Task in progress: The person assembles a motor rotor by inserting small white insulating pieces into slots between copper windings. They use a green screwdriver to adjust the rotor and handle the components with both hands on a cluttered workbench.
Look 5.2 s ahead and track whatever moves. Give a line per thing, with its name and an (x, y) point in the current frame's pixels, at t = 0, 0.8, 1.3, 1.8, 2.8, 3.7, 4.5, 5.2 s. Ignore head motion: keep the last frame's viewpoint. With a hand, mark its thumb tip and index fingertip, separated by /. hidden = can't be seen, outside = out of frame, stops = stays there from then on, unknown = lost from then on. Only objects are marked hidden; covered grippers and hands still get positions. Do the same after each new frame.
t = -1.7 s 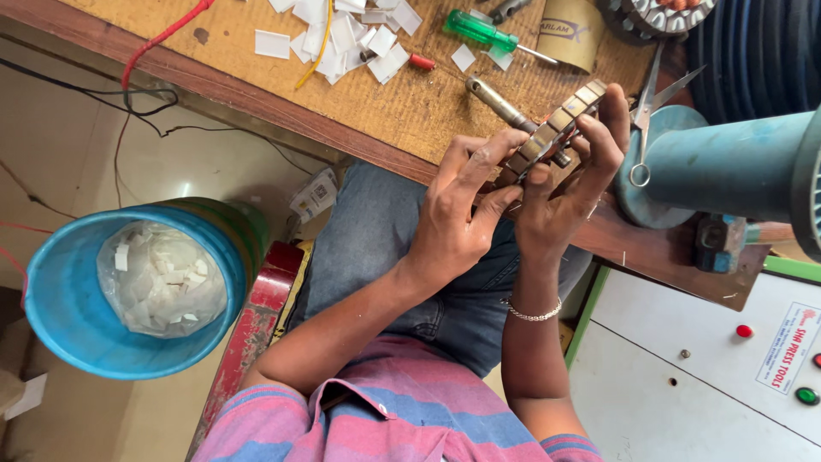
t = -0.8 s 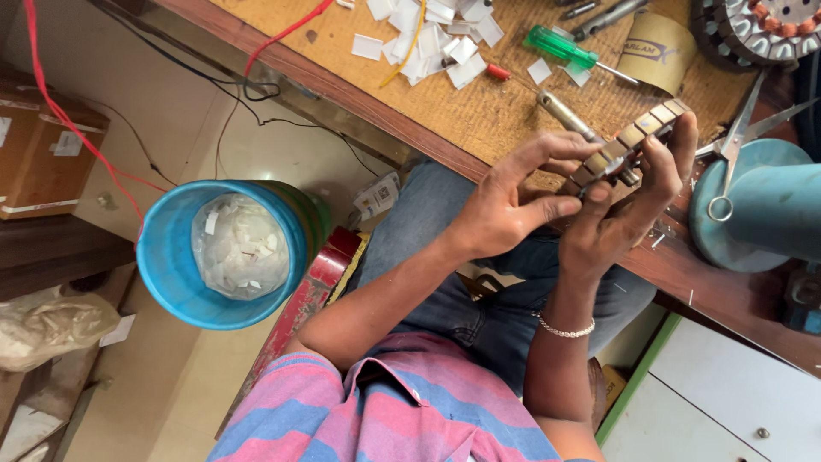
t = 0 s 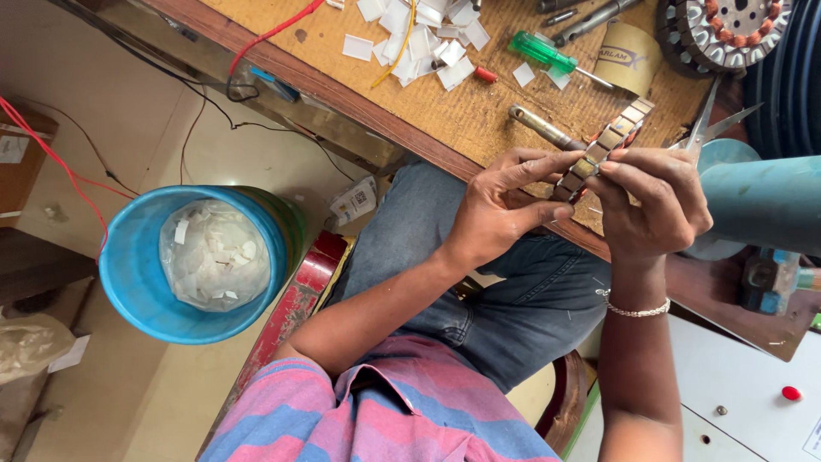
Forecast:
copper-wound rotor with shaft: (600, 151) (596, 154) (614, 171) (631, 161) (591, 170) (600, 167) stops
white insulating piece: (598, 168) (597, 157) (610, 177) (638, 179) (718, 185) (662, 174) (648, 172) (649, 170)
left hand: (566, 215)/(573, 157) (557, 209)/(564, 154) (565, 207)/(560, 170) (575, 203)/(565, 167) (552, 199)/(548, 166) outside (519, 47)/(536, 57) (509, 51)/(533, 45)
right hand: (580, 170)/(611, 169) (567, 172)/(593, 168) (588, 177)/(609, 172) (615, 185)/(631, 173) (728, 190)/(758, 185) (687, 169)/(687, 169) (667, 166)/(667, 169) (666, 164)/(667, 167)

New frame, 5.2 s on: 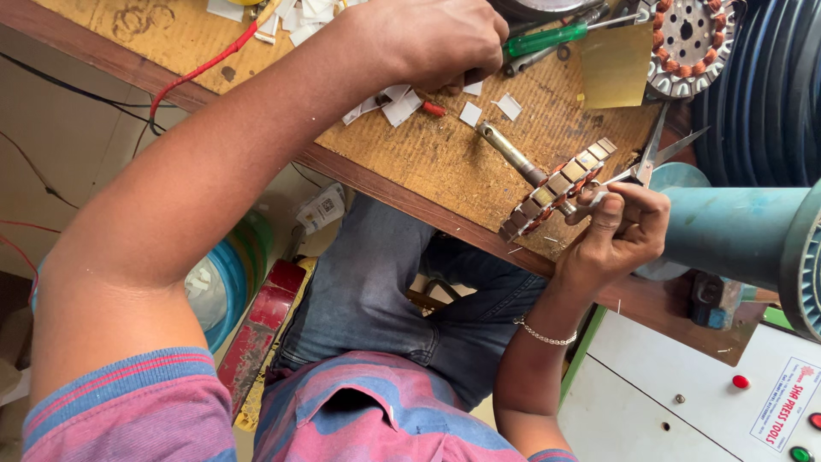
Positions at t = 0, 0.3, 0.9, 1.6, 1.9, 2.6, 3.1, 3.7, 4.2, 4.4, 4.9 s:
thin red wire: (3, 213) (3, 213) (3, 213) (3, 213) (3, 213) (3, 213) (3, 213) (3, 213) (3, 213) outside hidden
white insulating piece: (599, 196) (596, 200) (597, 194) (601, 194) (606, 194) (624, 199) (407, 276) (403, 256) (401, 242) (410, 228) (414, 228)
left hand: (457, 74)/(481, 67) (471, 54)/(506, 70) (511, 72)/(519, 78) (490, 77)/(481, 79) (491, 69)/(477, 58) (549, 71)/(548, 60) (395, 294)/(389, 277) (386, 269)/(385, 247) (207, 224)/(205, 223) (61, 198)/outside (87, 135)/(56, 112)
right hand: (615, 191)/(617, 192) (613, 192)/(615, 193) (615, 188)/(615, 192) (621, 187)/(621, 190) (623, 188)/(625, 189) (648, 204)/(648, 196) (417, 265)/(417, 268) (394, 244)/(395, 248) (402, 240)/(399, 227) (413, 227)/(410, 214) (414, 225)/(418, 215)

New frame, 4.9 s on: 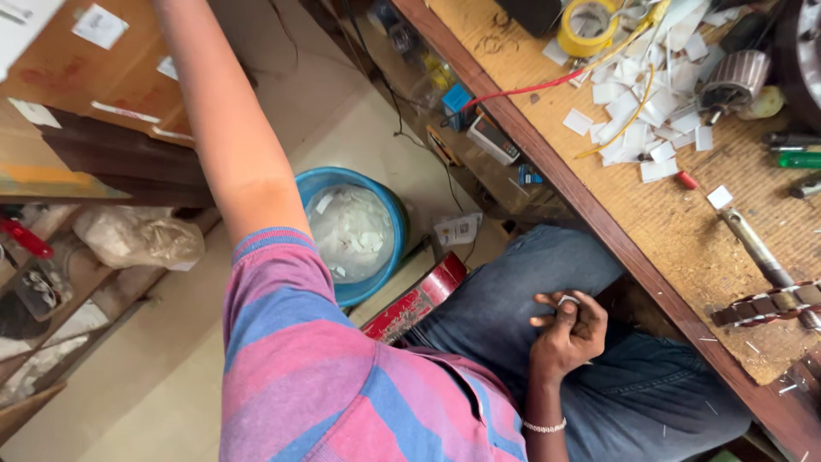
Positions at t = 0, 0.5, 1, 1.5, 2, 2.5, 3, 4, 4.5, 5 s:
blue bucket with plastic bag: (346, 235) (346, 235) (345, 209) (200, 237) (220, 195) (307, 203) (298, 226) stops
white insulating piece: (567, 300) (581, 302) (581, 291) hidden hidden hidden hidden hidden hidden hidden
white insulating piece: hidden hidden hidden hidden hidden hidden hidden outside (701, 381) (705, 398)
left hand: (351, 79)/(343, 53) (332, 135)/(332, 111) (293, 165)/(285, 148) (176, 235)/(141, 207) (200, 214)/(160, 211) (310, 218)/(309, 219) (272, 178)/(269, 176) outside (713, 393)/(753, 387) (723, 418)/(722, 403)
right hand: (570, 298)/(576, 292) (586, 296)/(593, 294) (585, 286)/(590, 283) (394, 212)/(397, 184) (419, 207)/(415, 200) (432, 229)/(428, 218) (555, 273)/(553, 262) outside/(787, 452) (684, 376)/(694, 366) (694, 395)/(698, 391)

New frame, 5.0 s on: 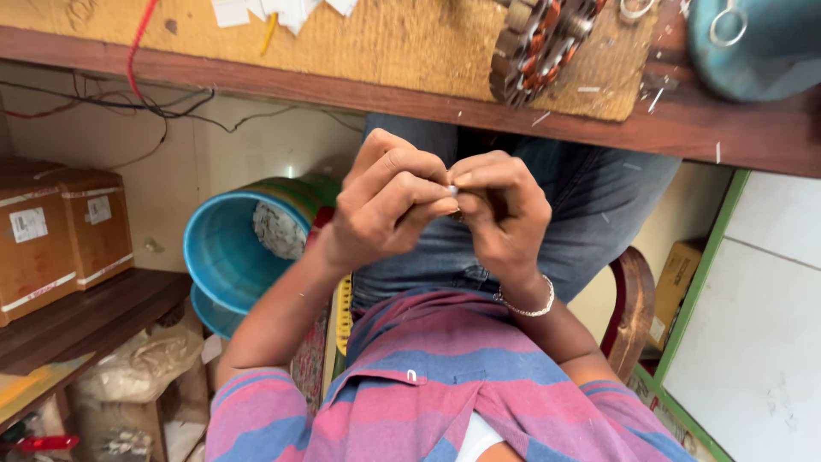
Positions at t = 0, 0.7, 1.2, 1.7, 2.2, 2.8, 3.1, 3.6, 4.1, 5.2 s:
copper-wound rotor with shaft: (545, 36) (507, 14) outside outside outside (538, 3) (523, 5) outside stops
white insulating piece: (452, 191) (490, 39) (477, 15) (505, 18) (491, 14) hidden hidden hidden hidden hidden
left hand: (463, 198)/(441, 191) (481, 83)/(454, 6) (471, 68)/outside (474, 71)/outside (475, 72)/outside (490, 4)/outside (451, 6)/outside outside outside outside
right hand: (454, 193)/(467, 181) (496, 43)/(516, 51) (474, 20)/(484, 8) (506, 18)/(523, 9) (489, 19)/(503, 4) (502, 69)/outside (514, 73)/(561, 2) (517, 66)/(537, 29) (575, 38)/(572, 35) (596, 43)/(593, 40)

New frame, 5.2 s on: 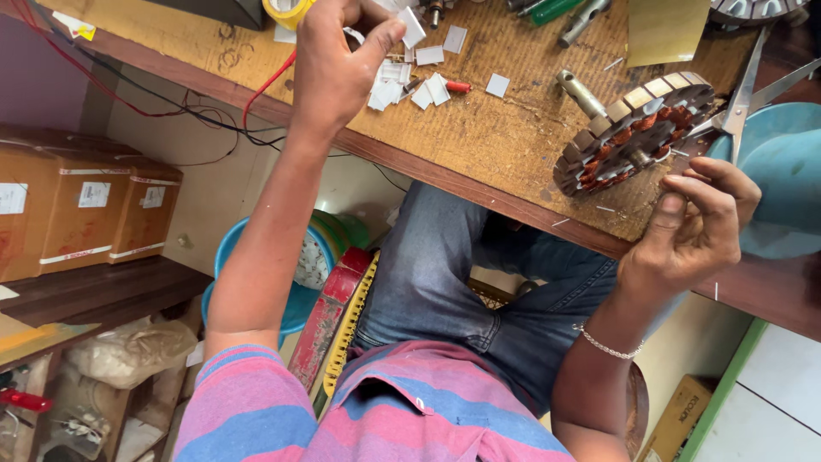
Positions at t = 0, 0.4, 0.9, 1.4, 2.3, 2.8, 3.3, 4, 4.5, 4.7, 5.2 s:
copper-wound rotor with shaft: (634, 133) (634, 133) (634, 133) (634, 133) (631, 112) (633, 113) (609, 128) (612, 124) (618, 138) (627, 126) (624, 137)
white insulating piece: (410, 27) (514, 235) (516, 266) (535, 256) (611, 126) (612, 130) hidden hidden hidden hidden hidden
left hand: (402, 25)/(388, 6) (501, 235)/(524, 166) (506, 288)/(511, 273) (547, 275)/(513, 259) (588, 153)/(602, 91) (628, 142)/(599, 94) (584, 152)/(577, 105) (589, 139)/(571, 119) (589, 163)/(585, 121) (610, 168)/(595, 123) (586, 145)/(571, 108)
right hand: (674, 184)/(672, 180) (501, 252)/(508, 244) (514, 267)/(527, 263) (516, 289)/(539, 261) (605, 130)/(615, 143) (645, 181)/(649, 165) (685, 176)/(676, 163) (671, 172)/(664, 158) (678, 169)/(669, 157) (662, 170)/(657, 159) (663, 166)/(658, 158)

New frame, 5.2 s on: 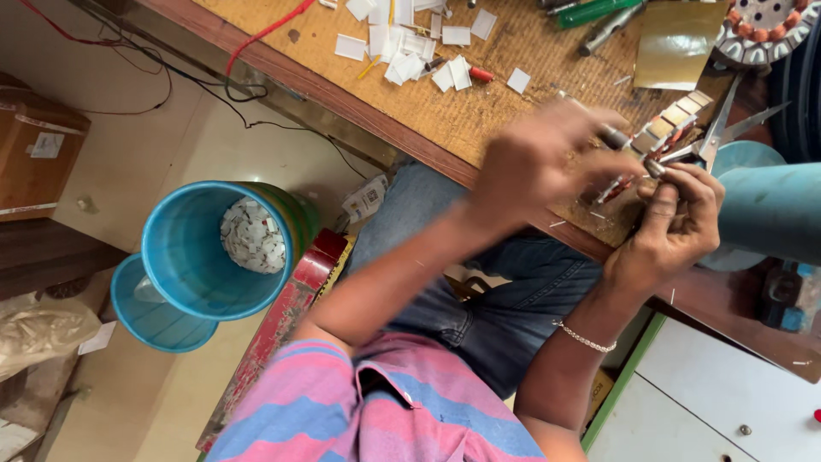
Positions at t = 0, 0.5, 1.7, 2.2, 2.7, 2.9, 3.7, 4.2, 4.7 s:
copper-wound rotor with shaft: (652, 145) (660, 138) (671, 131) stops
white insulating piece: hidden hidden hidden hidden hidden (493, 134) (500, 108) (493, 190) (545, 207)
left hand: (625, 147)/(613, 111) (361, 10)/outside (393, 8)/outside unknown
right hand: (666, 178)/(663, 171) (676, 174)/(672, 170) (680, 170)/(673, 169) (679, 169)/(674, 167) (700, 185)/(691, 182) (609, 227)/(598, 215) (520, 111)/(518, 96) (504, 182)/(511, 162) (535, 216)/(547, 206)

